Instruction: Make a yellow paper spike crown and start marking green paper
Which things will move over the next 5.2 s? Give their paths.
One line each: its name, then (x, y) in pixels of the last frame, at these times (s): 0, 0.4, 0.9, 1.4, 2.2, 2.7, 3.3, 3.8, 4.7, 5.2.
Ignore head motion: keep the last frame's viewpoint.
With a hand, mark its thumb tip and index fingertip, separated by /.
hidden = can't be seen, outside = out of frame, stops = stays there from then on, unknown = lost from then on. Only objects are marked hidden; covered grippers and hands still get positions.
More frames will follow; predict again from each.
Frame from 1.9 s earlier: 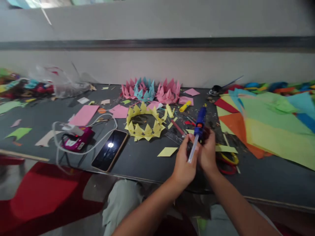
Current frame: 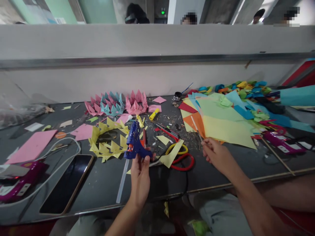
blue hot glue gun: (134, 144) (141, 153) (146, 153) (144, 153) (142, 152) (141, 151) (141, 150) (141, 152) (138, 150) (143, 151)
thin wooden stick: (197, 130) (182, 129) (168, 137) (159, 137) (158, 136) (158, 137) (158, 136) (164, 133) (160, 134) (157, 138)
left hand: (148, 154)/(146, 149) (151, 165)/(150, 159) (152, 167)/(154, 161) (152, 166)/(154, 162) (151, 166)/(151, 159) (150, 164)/(152, 160) (149, 164)/(152, 159) (149, 165)/(151, 159) (148, 164)/(150, 157) (152, 165)/(154, 156)
right hand: (201, 144)/(202, 147) (197, 146)/(195, 146) (185, 150)/(181, 148) (174, 149)/(171, 147) (170, 147)/(168, 145) (169, 148)/(167, 145) (170, 147)/(167, 146) (173, 144)/(172, 145) (169, 146)/(166, 147) (168, 147)/(164, 146)

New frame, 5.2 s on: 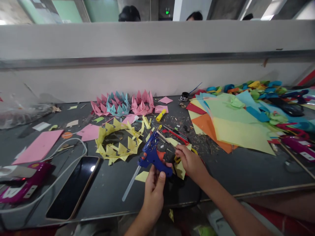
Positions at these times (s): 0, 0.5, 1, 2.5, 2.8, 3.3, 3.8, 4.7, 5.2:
blue hot glue gun: (153, 154) (156, 155) (155, 153) (157, 154) (154, 149) (140, 149) (146, 150) (143, 150) (142, 150)
thin wooden stick: (166, 140) (171, 138) (176, 130) (181, 139) (193, 135) (198, 136) (205, 138) stops
yellow glue stick: (161, 115) (161, 115) (161, 115) (161, 115) (161, 115) (158, 116) (213, 126) (259, 127) (261, 123)
left hand: (164, 170)/(164, 160) (167, 173)/(167, 162) (165, 172)/(166, 161) (165, 171)/(164, 161) (164, 165)/(161, 155) (152, 161)/(150, 154) (157, 164)/(153, 157) (153, 163)/(147, 157) (154, 163)/(148, 155)
right hand: (178, 151)/(174, 150) (180, 150)/(175, 146) (185, 146)/(180, 142) (199, 143)/(195, 143) (201, 137)/(200, 136) (162, 114)/(156, 114) (217, 125)/(205, 124) (257, 125)/(259, 125) (266, 123)/(273, 124)

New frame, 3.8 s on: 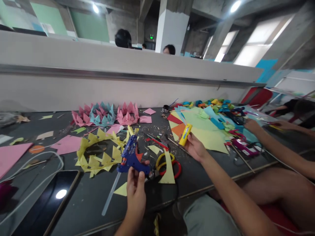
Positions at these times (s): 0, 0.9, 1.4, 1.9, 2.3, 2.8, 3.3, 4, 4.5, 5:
blue hot glue gun: (131, 158) (129, 159) (128, 158) (132, 158) (134, 157) (137, 157) stops
yellow glue stick: (185, 134) (219, 134) (220, 131) (220, 134) stops
red utility knife: (158, 142) (158, 142) (158, 142) (158, 142) (158, 142) (160, 143) (166, 135) (170, 156) (163, 156) (169, 151)
right hand: (188, 134)/(180, 133) (217, 133)/(219, 133) (223, 131)/(227, 132) (191, 148)/(190, 149) (178, 154)/(178, 154) (166, 146)/(165, 144) (171, 139)/(172, 133) (168, 160)/(166, 148) (166, 164)/(161, 150) (171, 158)/(168, 146)

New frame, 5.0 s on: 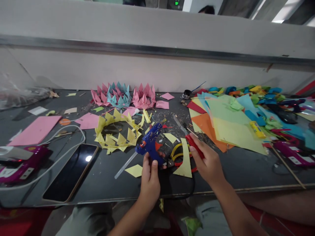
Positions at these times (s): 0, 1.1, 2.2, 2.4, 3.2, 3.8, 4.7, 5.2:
red utility knife: (191, 141) (176, 141) (176, 140) (176, 139) (177, 139) (177, 139) (188, 136) (196, 138)
left hand: (155, 159)/(151, 152) (157, 156)/(160, 154) stops
right hand: (191, 149)/(188, 135) (179, 148)/(175, 135) (179, 146)/(175, 134) (179, 146)/(176, 134) (180, 146)/(177, 135) (179, 146)/(176, 134) (191, 141)/(185, 135) (200, 139)/(191, 139)

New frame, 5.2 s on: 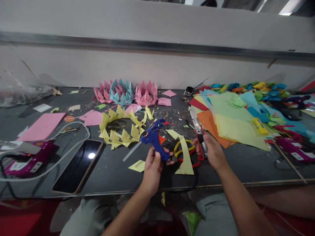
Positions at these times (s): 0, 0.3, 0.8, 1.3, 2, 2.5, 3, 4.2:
blue hot glue gun: (154, 136) (154, 136) (154, 136) (154, 136) (175, 144) (193, 156) (191, 156) (189, 157)
red utility knife: (199, 133) (206, 137) (203, 142) (207, 143) (214, 133) (227, 136) (235, 142) (223, 130)
left hand: (162, 152)/(162, 149) (162, 152)/(162, 149) (163, 152)/(162, 148) (163, 152)/(162, 148) (177, 163)/(173, 155) (171, 163)/(177, 156) (169, 163)/(177, 156) (172, 163)/(179, 156)
right hand: (202, 135)/(194, 135) (203, 139)/(203, 135) (201, 143)/(201, 138) (210, 141)/(207, 149) (216, 140)/(213, 134) (233, 144)/(226, 132) (251, 146)/(234, 138) (245, 128)/(226, 127)

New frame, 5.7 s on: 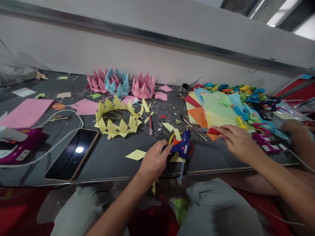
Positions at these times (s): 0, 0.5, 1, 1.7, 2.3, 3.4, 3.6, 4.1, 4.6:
blue hot glue gun: (184, 145) (183, 145) (184, 144) (180, 138) (149, 124) (149, 128) stops
red utility knife: (214, 131) (216, 127) (212, 131) (211, 122) (187, 127) (178, 131) (179, 130) (177, 131) (179, 129)
left hand: (168, 151)/(172, 145) (167, 151)/(172, 145) (170, 151)/(172, 145) (164, 148)/(166, 141) (150, 137)/(155, 140) (150, 141)/(155, 145) stops
right hand: (220, 134)/(211, 128) (221, 131)/(214, 124) (217, 135)/(208, 127) (210, 125)/(208, 116) (187, 131)/(188, 124) (178, 137)/(178, 128) (180, 136)/(179, 127) (179, 138)/(177, 129) (181, 135)/(179, 126)

